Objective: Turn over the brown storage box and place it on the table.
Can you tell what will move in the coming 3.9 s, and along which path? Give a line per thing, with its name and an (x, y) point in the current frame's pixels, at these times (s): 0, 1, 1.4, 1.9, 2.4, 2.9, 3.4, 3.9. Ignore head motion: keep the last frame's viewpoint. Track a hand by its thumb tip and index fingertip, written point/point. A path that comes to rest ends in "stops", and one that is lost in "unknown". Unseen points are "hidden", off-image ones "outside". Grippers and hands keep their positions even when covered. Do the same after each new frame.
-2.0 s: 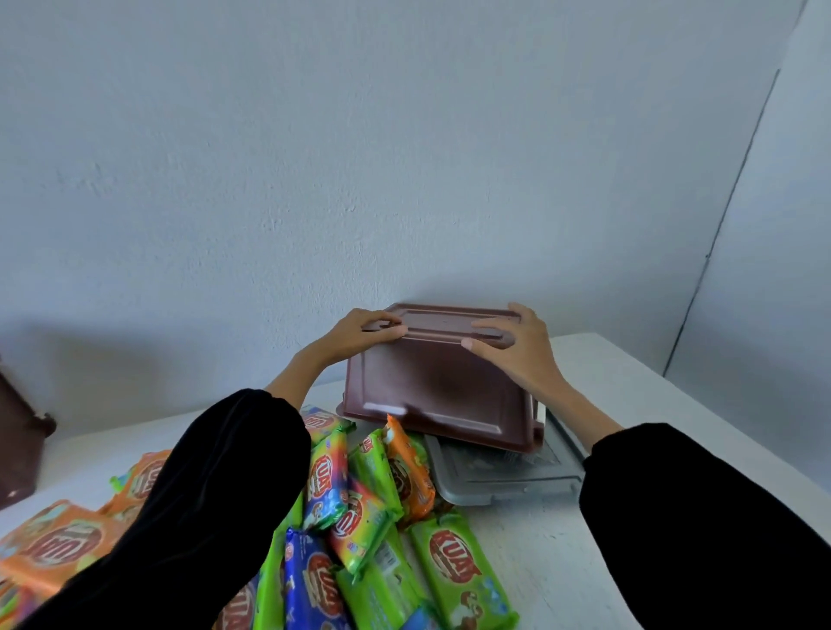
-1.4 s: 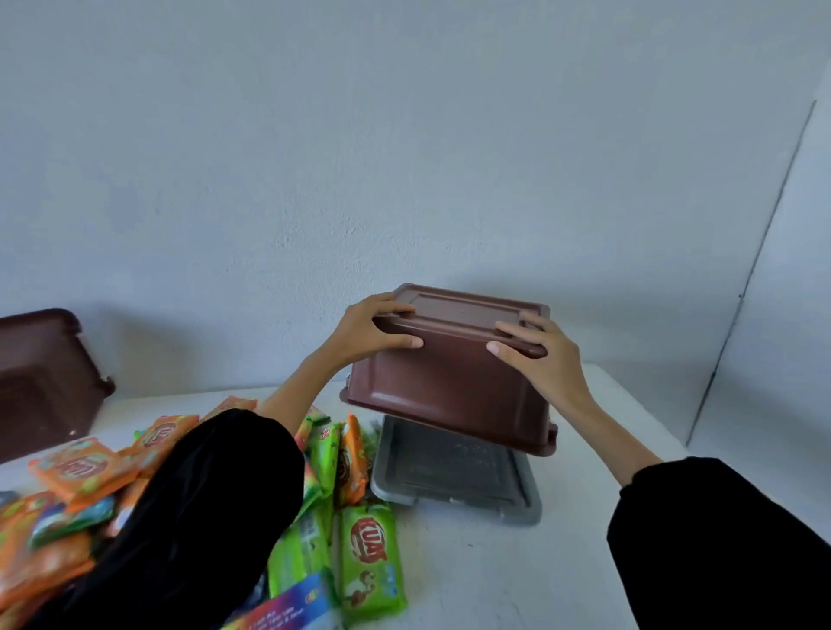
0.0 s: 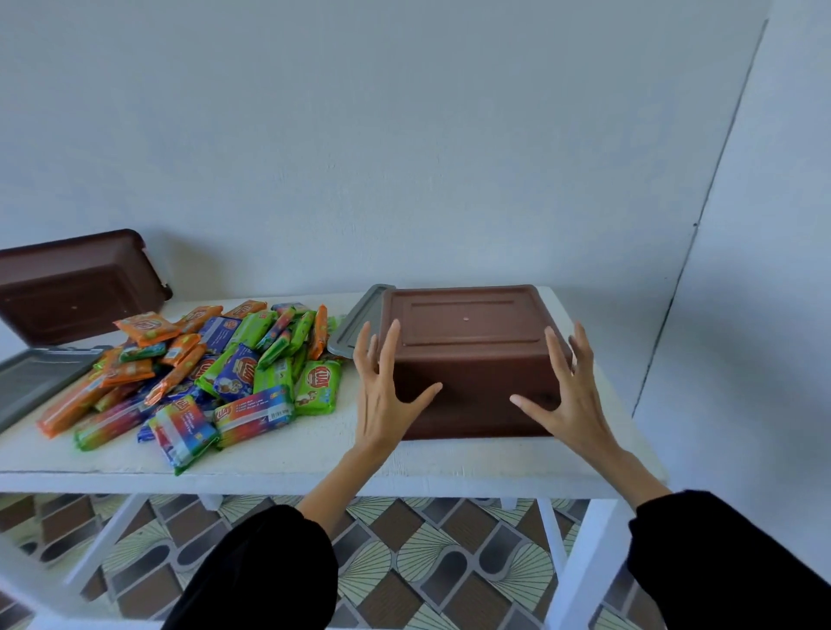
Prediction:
brown storage box: (470, 361) (478, 354) (472, 356) (473, 359) (477, 389) (475, 394) (475, 393) (471, 378)
left hand: (441, 384)/(401, 318) (435, 307)/(404, 269) (389, 315)/(376, 277) (412, 345)/(372, 291) (404, 341)/(380, 297) (390, 358)/(378, 318) (389, 347)/(375, 323) (396, 354)/(385, 311)
right hand: (509, 394)/(548, 323) (528, 307)/(524, 273) (545, 331)/(582, 269) (528, 348)/(577, 279) (522, 359)/(543, 291) (539, 353)/(536, 317) (548, 344)/(547, 319) (531, 351)/(536, 308)

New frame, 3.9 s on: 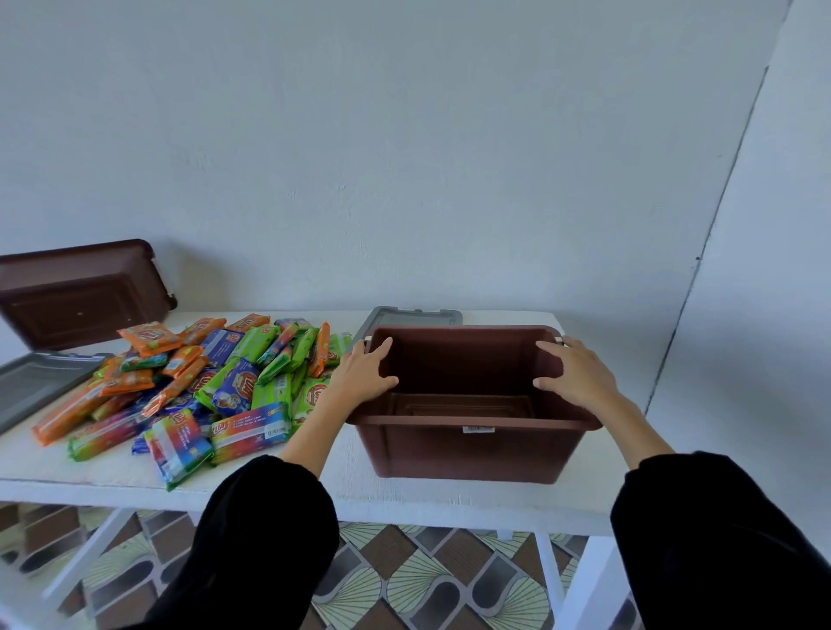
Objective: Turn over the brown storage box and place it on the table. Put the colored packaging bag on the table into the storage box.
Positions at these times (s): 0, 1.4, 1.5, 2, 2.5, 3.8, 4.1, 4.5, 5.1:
brown storage box: (471, 404) (448, 374) stops
rainbow-colored packet: (178, 447) (178, 447) (178, 447) (181, 442) (162, 432) (437, 385) (438, 385) (437, 389) (425, 388)
rainbow-colored packet: (249, 433) (249, 433) (249, 433) (236, 431) (237, 407) (495, 382) (495, 387) (494, 388) hidden
left hand: (396, 376)/(387, 332) (181, 378)/(175, 369) (177, 403)/(159, 393) (207, 434)/(164, 421) (192, 422)/(158, 397) (433, 398)/(459, 365) (436, 399)/(462, 363) (436, 401)/(458, 370) (293, 317)/(299, 311)
right hand: (533, 379)/(539, 336) (276, 341)/(269, 315) (241, 369)/(233, 342) (231, 460)/(229, 412) (244, 420)/(237, 386) (499, 396)/(487, 363) (501, 402)/(484, 368) (500, 394)/(484, 370) (336, 326)/(333, 301)

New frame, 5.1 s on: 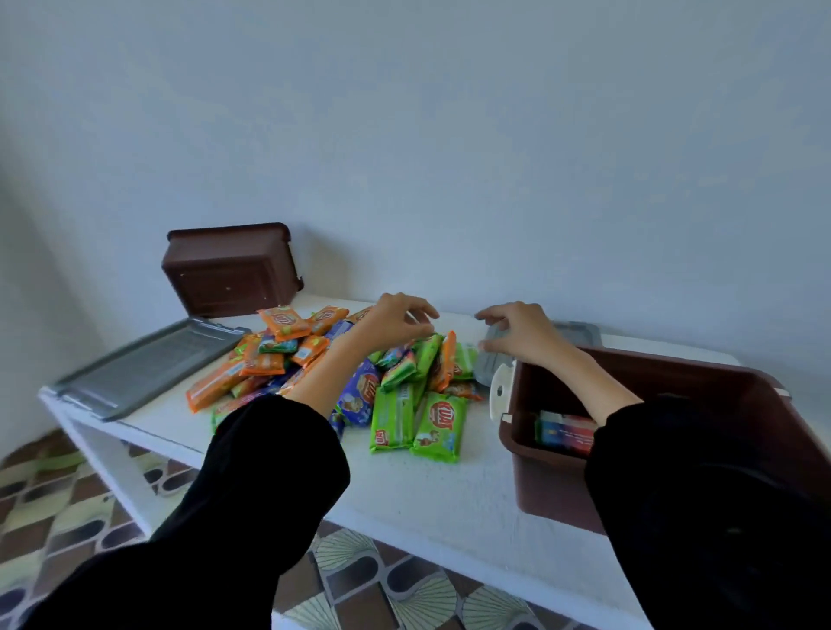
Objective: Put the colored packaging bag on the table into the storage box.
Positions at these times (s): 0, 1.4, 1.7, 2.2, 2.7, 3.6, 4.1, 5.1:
rainbow-colored packet: (240, 405) (255, 425) (250, 428) (245, 432) (242, 405) (569, 363) (590, 426) (582, 426)
blue packet: (360, 392) (354, 408) (352, 414) (333, 436) (339, 408) (679, 395) (671, 441) (675, 445)
left hand: (431, 328)/(436, 321) (269, 433)/(249, 392) (259, 435)/(251, 396) (253, 437)/(242, 397) (259, 409)/(242, 386) (580, 385)/(595, 341) (589, 443)/(619, 406) (605, 408)/(613, 384)
right hand: (479, 346)/(476, 315) (334, 397)/(348, 363) (333, 412)/(346, 377) (322, 447)/(310, 399) (323, 440)/(324, 380) (680, 426)/(641, 360) (695, 475)/(640, 411) (653, 414)/(635, 375)

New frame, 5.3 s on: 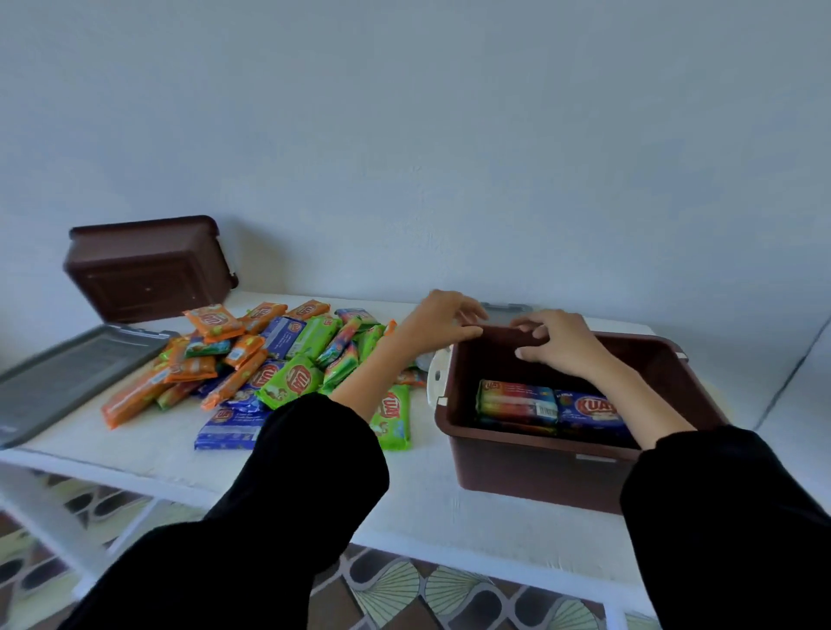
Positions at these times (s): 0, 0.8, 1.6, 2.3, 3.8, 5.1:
green packet: (291, 382) (291, 385) (279, 397) (303, 341) (526, 395) (514, 400)
green packet: (339, 411) (335, 422) (327, 438) (376, 332) (597, 404) (600, 411)
left hand: (477, 330)/(482, 320) (300, 403)/(288, 363) (277, 425)/(269, 376) (320, 359)/(321, 306) (532, 417)/(555, 375) (276, 417)/(282, 395)
right hand: (515, 352)/(509, 321) (321, 425)/(330, 390) (312, 455)/(323, 412) (360, 344)/(362, 306) (607, 425)/(566, 385) (345, 410)/(342, 381)

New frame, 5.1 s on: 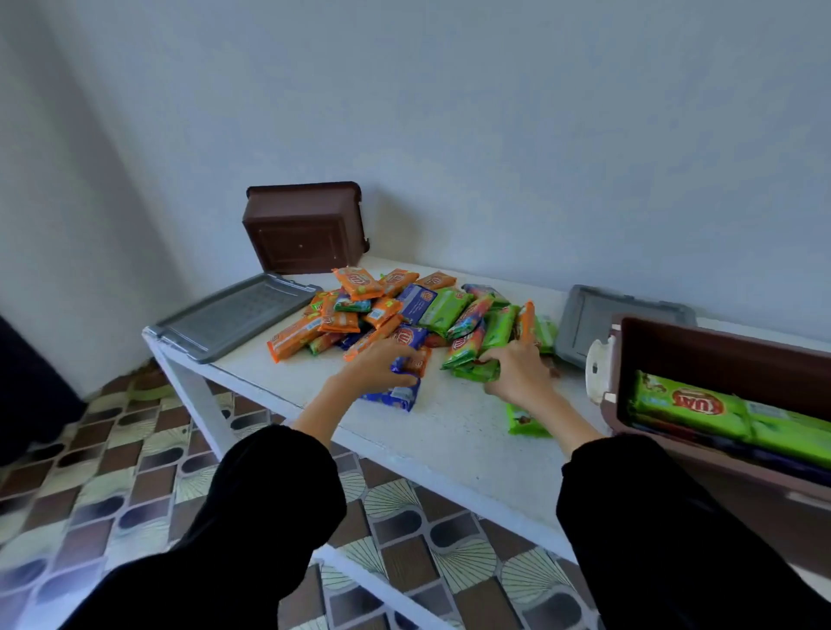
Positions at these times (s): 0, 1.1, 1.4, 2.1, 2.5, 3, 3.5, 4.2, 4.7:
blue packet: (392, 392) (393, 405) (405, 377) (689, 350) (703, 400) (700, 399) (696, 392) stops
green packet: (526, 413) (482, 417) (495, 379) (813, 378) (797, 429) (787, 430) stops
left hand: (415, 379)/(420, 359) (408, 420)/(420, 382) (426, 391)/(438, 353) (714, 377)/(726, 330) (724, 428)/(743, 388) (734, 423)/(750, 378) (702, 357)/(702, 340) (401, 308)/(394, 281) (367, 317)/(350, 294)
right hand: (482, 384)/(480, 356) (469, 441)/(460, 391) (480, 401)/(476, 347) (828, 405)/(784, 339) (825, 455)/(776, 391) (812, 454)/(765, 388) (748, 378)/(721, 337) (466, 311)/(459, 284) (445, 332)/(443, 310)

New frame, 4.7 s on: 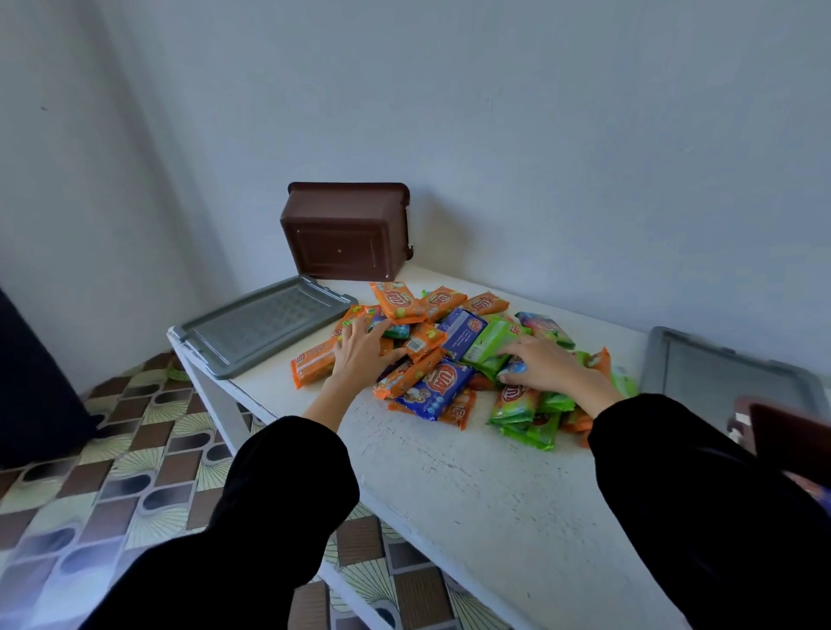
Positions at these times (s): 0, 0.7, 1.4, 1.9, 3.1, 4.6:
orange packet: (397, 301) (390, 300) (393, 322) (403, 310) outside outside
rainbow-colored packet: (517, 366) (522, 362) (525, 373) (536, 354) outside outside
left hand: (405, 347)/(387, 316) (426, 302)/(421, 279) (423, 330)/(406, 299) (433, 328)/(429, 300) outside outside
right hand: (496, 377)/(494, 347) (501, 365)/(512, 352) (530, 395)/(503, 372) (540, 383)/(515, 343) outside outside

